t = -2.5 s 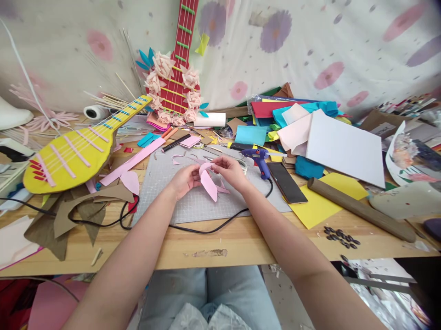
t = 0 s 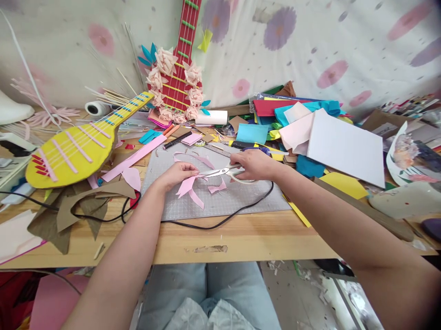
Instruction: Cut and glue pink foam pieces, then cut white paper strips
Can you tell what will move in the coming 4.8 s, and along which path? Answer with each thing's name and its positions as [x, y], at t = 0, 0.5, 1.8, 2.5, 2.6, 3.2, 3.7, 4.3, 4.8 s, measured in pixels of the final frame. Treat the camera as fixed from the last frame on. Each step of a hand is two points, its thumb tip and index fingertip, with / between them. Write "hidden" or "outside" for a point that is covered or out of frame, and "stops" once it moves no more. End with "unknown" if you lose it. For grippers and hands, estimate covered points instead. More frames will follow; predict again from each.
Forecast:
white-handled scissors: [226, 171] [226, 172] [226, 173] [231, 163] [229, 164] [234, 171] [235, 173] [236, 173] [237, 169]
large pink foam piece: [188, 186] [188, 187] [187, 187] [194, 185] [196, 186] [209, 182] [216, 182] stops
right hand: [234, 177]/[234, 167] [233, 175]/[233, 168] [234, 176]/[234, 168] [231, 166]/[236, 160] [229, 170]/[234, 163] [230, 179]/[234, 178] [229, 180]/[234, 178] [229, 181]/[236, 178] [231, 176]/[240, 172]

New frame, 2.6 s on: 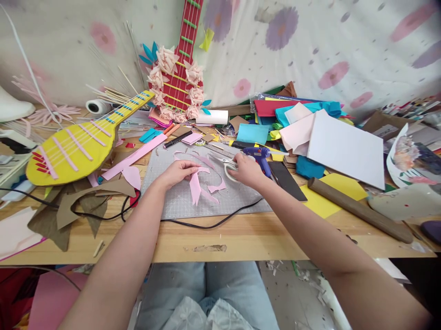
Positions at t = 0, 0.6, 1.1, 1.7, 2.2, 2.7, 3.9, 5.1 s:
white-handled scissors: [229, 164] [234, 170] [235, 172] [236, 173] [237, 168] [234, 169] [219, 163] [230, 168]
large pink foam piece: [196, 185] [209, 181] [215, 182] [216, 183] [215, 183] [180, 165] [192, 144] [202, 151]
small pink foam scrap: [218, 187] [218, 187] [218, 187] [218, 187] [218, 187] [218, 187] [228, 189] hidden
left hand: [202, 170]/[202, 169] [200, 171]/[196, 170] [202, 174]/[197, 173] [203, 175]/[197, 173] [202, 174]/[198, 173] [195, 170]/[197, 165] [196, 156]/[195, 157] [205, 166]/[196, 158]
right hand: [229, 169]/[234, 163] [230, 178]/[234, 178] [229, 180]/[234, 178] [228, 180]/[236, 177] [231, 175]/[240, 172] [239, 173]/[243, 166] [213, 165]/[220, 170] [234, 174]/[237, 165]

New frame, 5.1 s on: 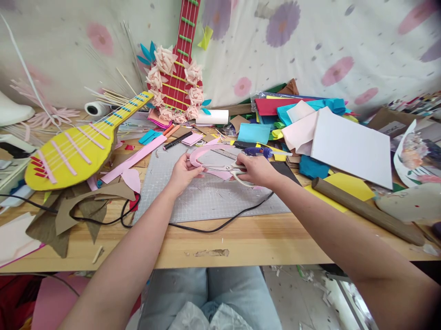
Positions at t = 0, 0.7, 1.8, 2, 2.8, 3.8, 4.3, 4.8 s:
white-handled scissors: [231, 170] [232, 170] [237, 169] [237, 168] [246, 174] stops
large pink foam piece: [202, 153] [202, 152] [204, 156] [205, 155] [215, 162] [212, 159] [206, 162] [215, 166]
left hand: [206, 168]/[197, 160] [207, 168]/[198, 160] [208, 170]/[206, 165] [206, 167]/[205, 165] [205, 169]/[206, 170] [212, 178]/[217, 180] [209, 179]/[213, 181] [211, 179]/[211, 180]
right hand: [235, 176]/[238, 166] [232, 179]/[238, 167] [234, 178]/[243, 168] [236, 175]/[245, 169] [216, 168]/[213, 155] [214, 174]/[211, 166] [216, 170]/[217, 162] [215, 170]/[215, 162]

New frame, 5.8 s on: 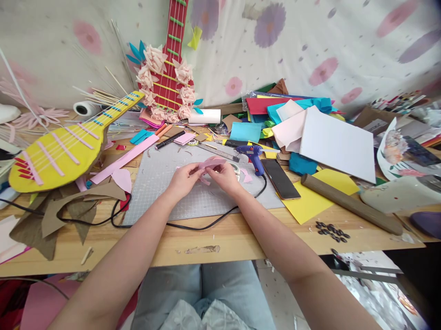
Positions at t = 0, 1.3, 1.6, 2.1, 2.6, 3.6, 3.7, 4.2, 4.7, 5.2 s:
white-handled scissors: [232, 171] hidden hidden hidden hidden hidden hidden hidden [219, 171] [224, 164]
large pink foam piece: [211, 164] [209, 165] [212, 167] [213, 166] [212, 165] [213, 163] [213, 163] [211, 163] [196, 156] [190, 159]
small pink foam scrap: [247, 177] [247, 177] [247, 177] [247, 177] [247, 177] [247, 177] [247, 177] [247, 177] [246, 182] [245, 187]
left hand: [205, 171]/[208, 168] [205, 169]/[199, 171] [207, 170]/[202, 173] [207, 170]/[201, 171] [207, 169]/[201, 172] [207, 169]/[203, 170] [207, 168]/[203, 168] [206, 168]/[203, 168] [195, 163]/[190, 162] [186, 153]/[190, 162]
right hand: [206, 168]/[206, 166] [208, 167]/[212, 162] [206, 173]/[206, 163] [207, 173]/[207, 165] [206, 172]/[206, 163] [208, 169]/[210, 158] [209, 169]/[212, 157] [210, 168]/[210, 160] [225, 179]/[228, 170] [228, 170]/[230, 169]

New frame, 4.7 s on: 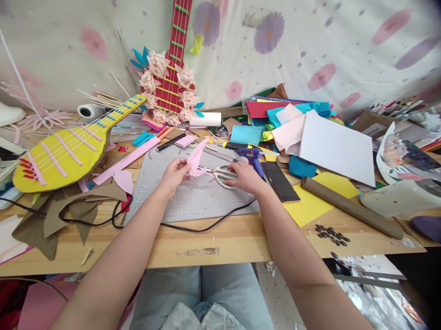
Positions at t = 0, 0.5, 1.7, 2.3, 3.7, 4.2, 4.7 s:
large pink foam piece: [196, 159] [191, 161] [187, 165] [188, 167] [189, 170] stops
left hand: [196, 165]/[191, 164] [188, 155]/[191, 164] [188, 166]/[186, 168] [187, 165]/[188, 169] [188, 167]/[190, 169] [189, 168]/[191, 170] [188, 164]/[193, 171]
right hand: [225, 181]/[228, 173] [228, 173]/[230, 171] [231, 172]/[233, 165] [228, 171]/[231, 166] [226, 174]/[231, 170] [228, 172]/[232, 169] [223, 176]/[230, 169]

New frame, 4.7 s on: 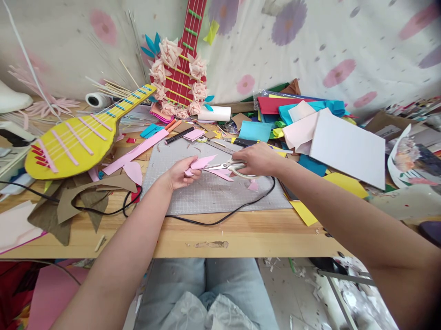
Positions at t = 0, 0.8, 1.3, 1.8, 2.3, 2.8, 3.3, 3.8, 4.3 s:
white-handled scissors: [227, 166] [240, 162] [234, 153] [235, 157] [242, 173] [236, 174] stops
large pink foam piece: [201, 164] [197, 157] [207, 157] [208, 161] [214, 163] [215, 167] [216, 167] [213, 164] [213, 160]
left hand: [198, 158]/[204, 164] [193, 151]/[199, 161] [194, 150]/[202, 160] [200, 162]/[196, 158] [202, 168]/[196, 164] stops
right hand: [234, 171]/[240, 165] [235, 171]/[243, 171] [219, 163]/[222, 162] [231, 173]/[236, 167] [244, 186]/[254, 181] [238, 184]/[248, 179] [237, 182]/[249, 178] stops

